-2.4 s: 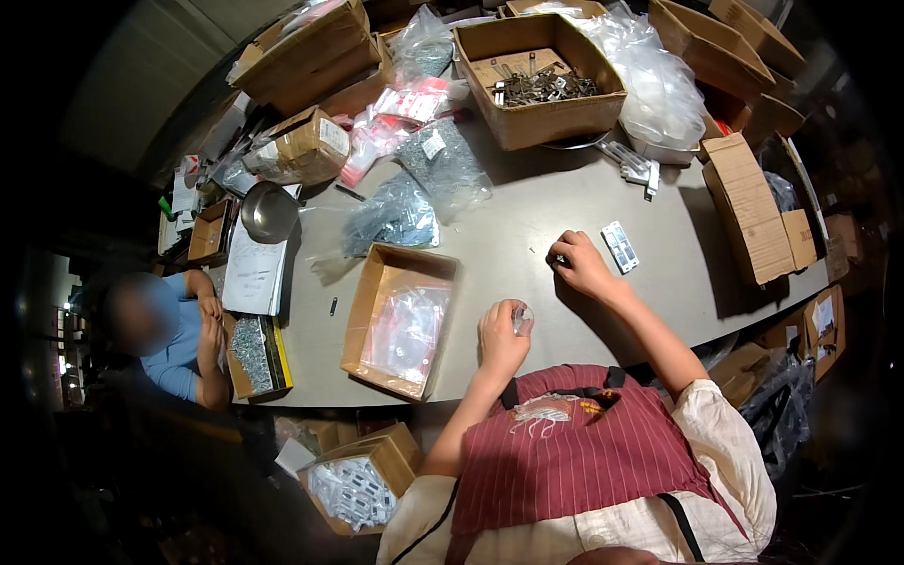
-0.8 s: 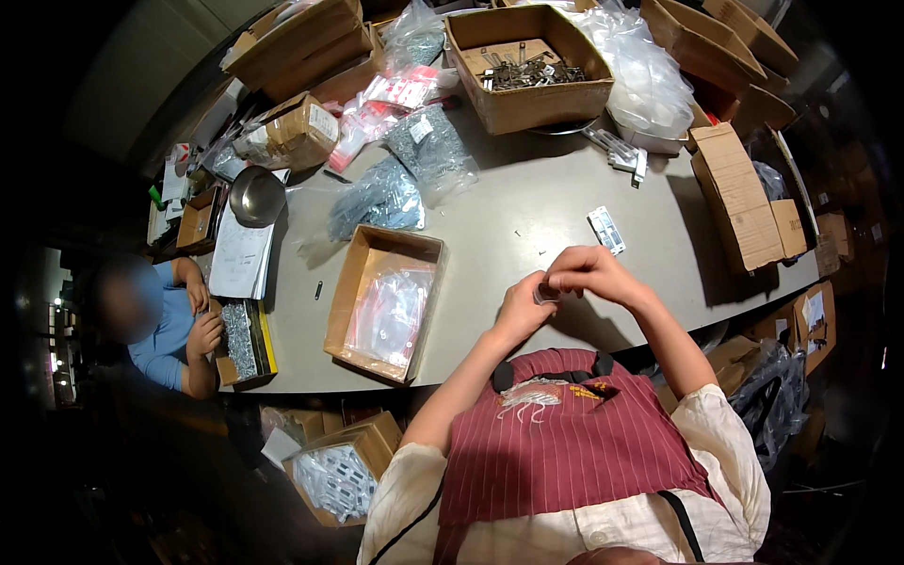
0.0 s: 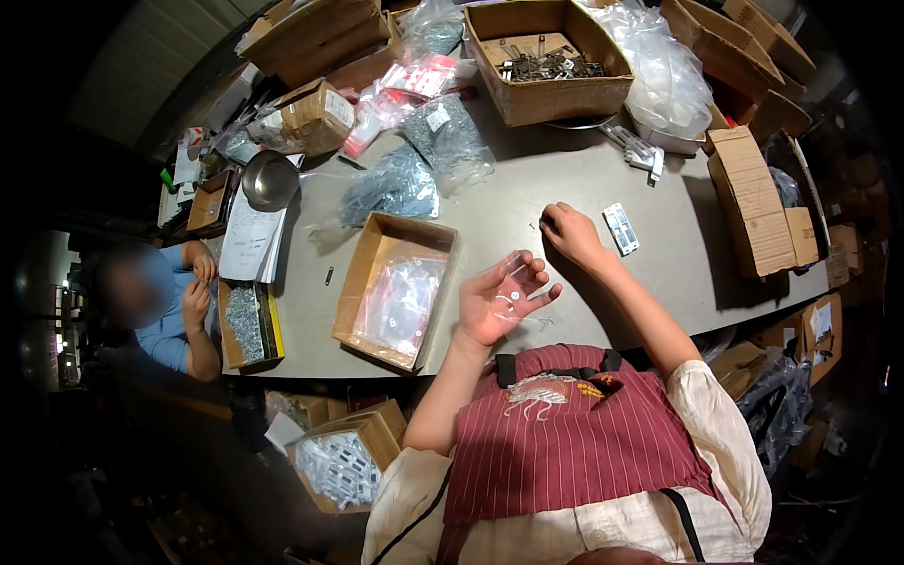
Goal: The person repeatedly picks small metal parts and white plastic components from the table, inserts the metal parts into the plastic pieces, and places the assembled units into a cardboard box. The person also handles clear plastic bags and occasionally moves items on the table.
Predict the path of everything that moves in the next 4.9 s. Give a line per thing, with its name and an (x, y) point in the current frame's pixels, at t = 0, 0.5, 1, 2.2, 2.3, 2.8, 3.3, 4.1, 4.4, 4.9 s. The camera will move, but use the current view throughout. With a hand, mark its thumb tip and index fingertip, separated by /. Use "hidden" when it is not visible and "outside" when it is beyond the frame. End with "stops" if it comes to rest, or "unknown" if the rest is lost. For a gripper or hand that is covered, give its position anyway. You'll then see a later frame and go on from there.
small clear zip bag: (517, 299) (476, 287) (494, 310) (540, 318) (532, 317) (539, 319) (534, 317) (563, 323) stops
pair of white plastic catches: (620, 229) (620, 229) (614, 218) (563, 278) (563, 275) (563, 273) (563, 281) (611, 292) (603, 294) (599, 302)
left hand: (495, 266)/(527, 258) (492, 283)/(484, 269) (505, 304)/(497, 293) (553, 305)/(543, 286) (555, 304)/(540, 285) (548, 303)/(540, 282) (555, 306)/(543, 288) (590, 319)/(581, 300) (587, 326)/(580, 305) (589, 315)/(588, 303)
right hand: (544, 224)/(548, 220) (532, 215)/(527, 204) (612, 233)/(619, 211) (564, 277)/(566, 252) (567, 275)/(567, 248) (564, 282)/(573, 271) (574, 285)/(581, 281) (617, 309)/(618, 288) (606, 305)/(609, 293) (641, 281)/(640, 275)

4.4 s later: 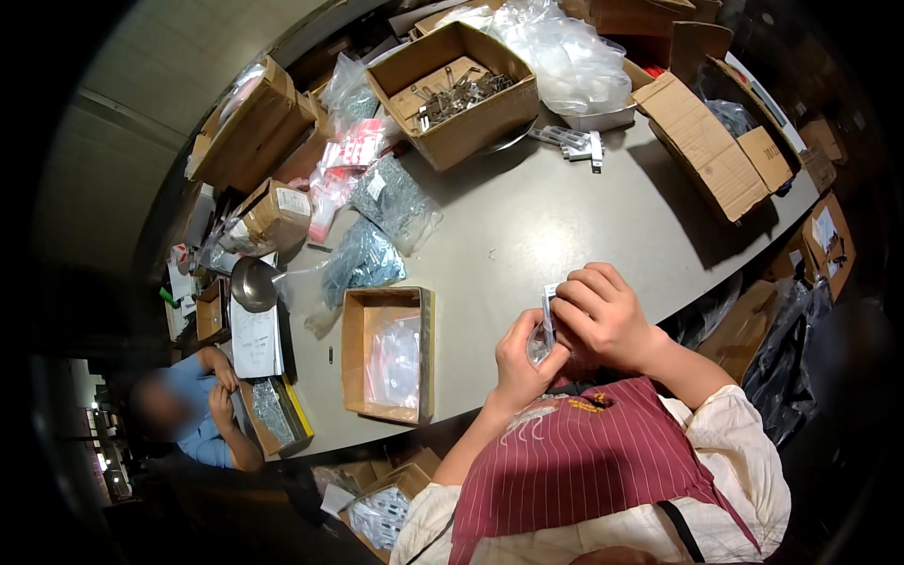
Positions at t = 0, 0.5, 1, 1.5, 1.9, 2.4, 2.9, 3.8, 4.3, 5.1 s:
small clear zip bag: (538, 346) (533, 346) (541, 357) (539, 348) (517, 349) (471, 348) (414, 448) hidden hidden hidden
pair of white plastic catches: (548, 314) (559, 316) (535, 288) (526, 298) (518, 370) (456, 370) hidden hidden hidden hidden
small clear zip bag: hidden hidden hidden hidden hidden hidden hidden (414, 303) (399, 318) (483, 345)
left hand: (562, 339)/(550, 321) (559, 329)/(557, 317) (562, 348)/(567, 320) (543, 316)/(552, 296) (529, 340)/(544, 301) (441, 345)/(444, 339) (402, 454)/(401, 456) (387, 456)/(386, 454) (404, 353)/(384, 349) (445, 324)/(444, 333)
right hand: (566, 318)/(562, 306) (593, 282)/(596, 274) (543, 267)/(537, 253) (519, 271)/(515, 263) (521, 322)/(510, 316) (474, 329)/(472, 322) (439, 442)/(412, 438) (401, 298)/(396, 291) (403, 299)/(396, 301) (483, 340)/(487, 340)

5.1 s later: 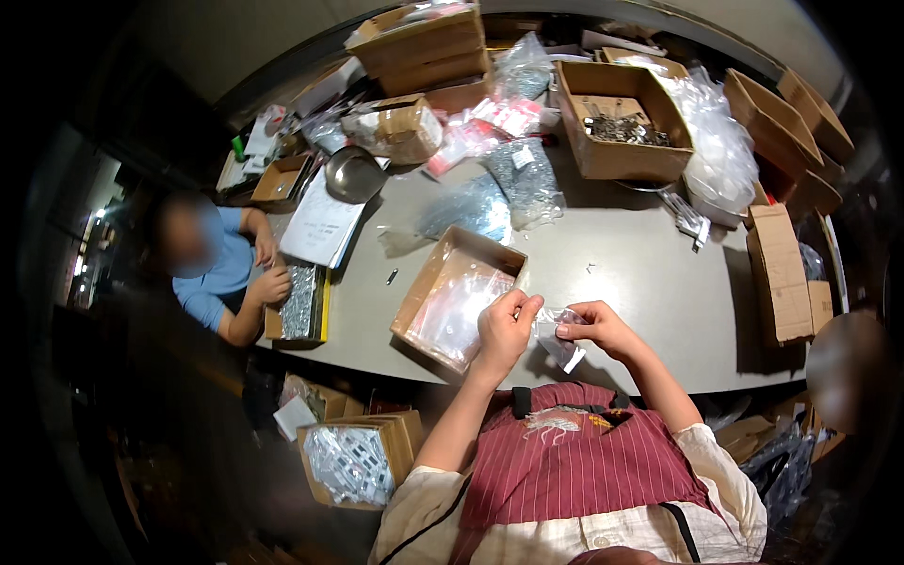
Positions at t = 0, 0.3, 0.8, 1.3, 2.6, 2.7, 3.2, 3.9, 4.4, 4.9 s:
small clear zip bag: (557, 336) (571, 328) (559, 313) (562, 321) (554, 320) (555, 321) (552, 311) (555, 309) (572, 310) (533, 307)
left hand: (537, 301)/(530, 309) (568, 312)/(565, 310) (559, 320)/(557, 289) (562, 329)/(562, 315) (556, 321)/(557, 311) (557, 322)/(558, 312) (559, 315)/(557, 304) (564, 314)/(562, 300) (579, 318)/(578, 301) (556, 311)/(549, 290)
right hand: (559, 332)/(558, 334) (577, 335)/(574, 332) (588, 336)/(574, 323) (545, 268)/(536, 256) (568, 266)/(551, 248) (586, 273)/(570, 255) (611, 286)/(595, 270) (583, 307)/(583, 298) (592, 294)/(588, 291) (583, 307)/(588, 289)

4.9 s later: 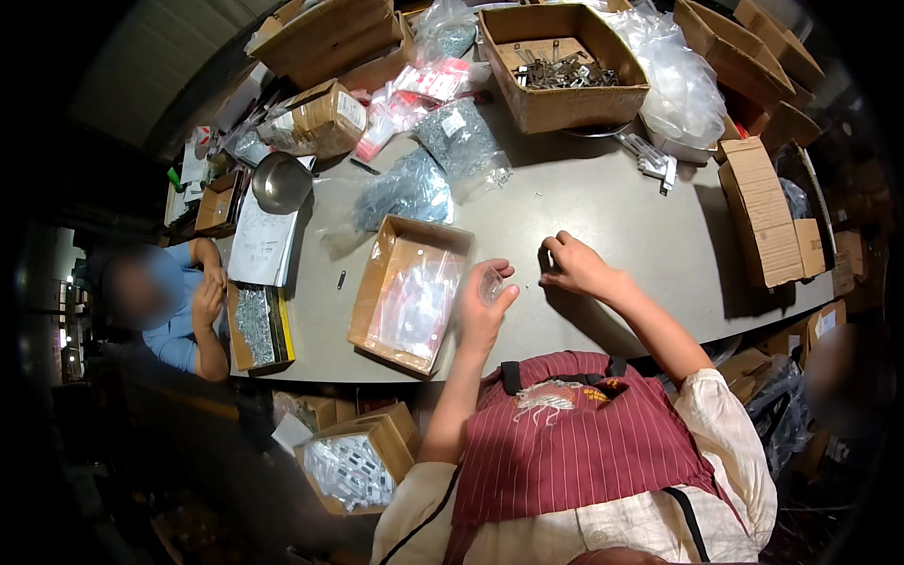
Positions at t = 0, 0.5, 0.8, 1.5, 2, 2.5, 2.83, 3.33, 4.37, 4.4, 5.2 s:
small clear zip bag: (490, 287) (488, 288) (487, 285) (519, 284) (526, 294) (520, 280) (544, 266) (540, 278) (550, 333) (550, 332) (548, 296)
pair of white plastic catches: (640, 148) (640, 148) (640, 148) (640, 148) (640, 148) (643, 182) (594, 263) (583, 269) (552, 344) (552, 344) (554, 303)
stack of white plastic catches: (653, 167) (653, 167) (653, 167) (650, 164) (621, 196) stops
narrow white plastic catch: (670, 174) (670, 174) (670, 174) (666, 169) (632, 240) (611, 253) stops
left hand: (516, 287)/(505, 265) (473, 277)/(489, 255) (492, 284)/(502, 262) (536, 289)/(530, 278) (545, 294)/(540, 286) (544, 280)/(534, 270) (566, 262)/(564, 253) (562, 290)/(559, 276) (572, 316)/(580, 301) (570, 314)/(578, 299) (525, 295)/(522, 293)
right hand: (548, 272)/(550, 251) (535, 275)/(536, 265) (535, 270)/(537, 264) (651, 177)/(671, 158) (623, 222)/(633, 207) (636, 194)/(650, 181) (595, 283)/(597, 247) (589, 274)/(579, 259) (575, 310)/(561, 300) (577, 309)/(563, 299) (548, 305)/(545, 281)

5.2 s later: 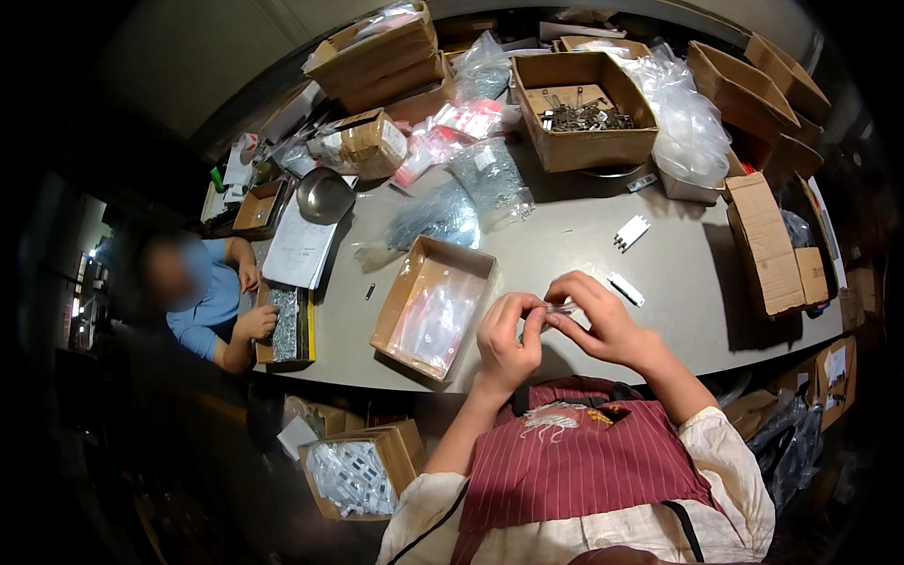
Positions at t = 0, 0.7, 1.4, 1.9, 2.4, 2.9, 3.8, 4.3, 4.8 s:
small clear zip bag: (557, 311) (425, 411) (405, 457) (400, 464) (394, 474) (385, 471) (375, 462) (379, 461) (393, 463)
pair of white plastic catches: (559, 311) hidden hidden hidden hidden hidden (250, 535) (258, 544) (268, 553)
left hand: (537, 309)/(534, 308) (417, 413)/(414, 413) (397, 465)/(396, 464) (395, 466)/(393, 468) (389, 475)/(386, 477) (378, 473)/(377, 475) (359, 473)/(359, 470) (370, 466)/(367, 465) (378, 470)/(373, 470)
right hand: (556, 319)/(555, 296) (440, 406)/(427, 398) (412, 458)/(399, 450) (409, 453)/(397, 450) (407, 463)/(392, 461) (396, 462)/(383, 459) (388, 440)/(384, 431) (385, 457)/(379, 449) (403, 448)/(394, 442)

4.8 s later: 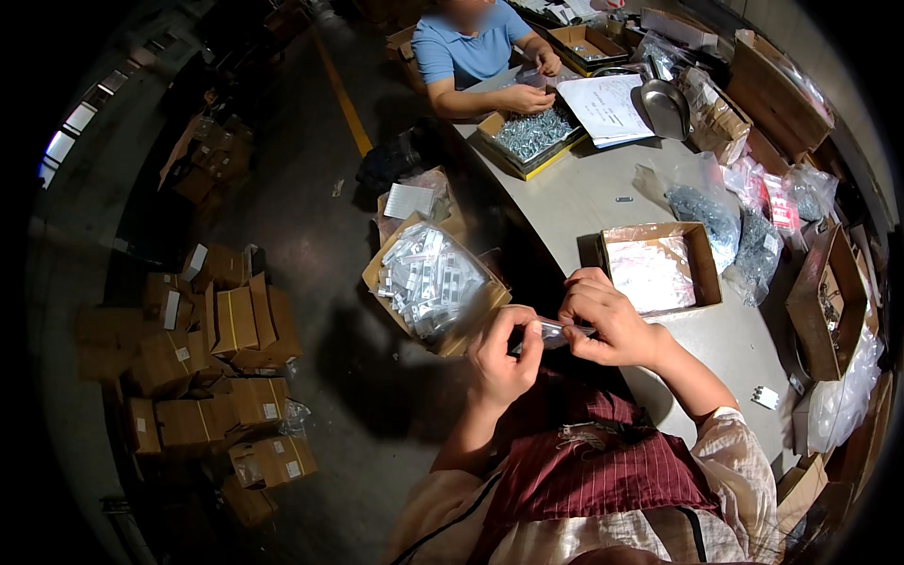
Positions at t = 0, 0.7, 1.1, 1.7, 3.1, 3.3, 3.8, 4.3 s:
small clear zip bag: (551, 332) (397, 277) hidden hidden hidden hidden hidden hidden
pair of white plastic catches: (551, 336) (397, 277) hidden hidden hidden hidden hidden hidden
small clear zip bag: hidden hidden hidden (670, 295) (686, 386) (692, 385) (706, 368) (679, 365)
left hand: (533, 322)/(530, 318) (396, 273)/(395, 273) (422, 277)/(403, 272) (570, 278)/(575, 271) (701, 361)/(689, 360) (703, 371)/(703, 366) (699, 367)/(719, 356) (674, 369)/(689, 355)
right hand: (572, 332)/(575, 321) (622, 274)/(622, 266) (678, 287)/(698, 256) (663, 297)/(687, 276) (682, 403)/(679, 405) (688, 400)/(687, 395) (689, 410)/(698, 382) (731, 317)/(742, 295)

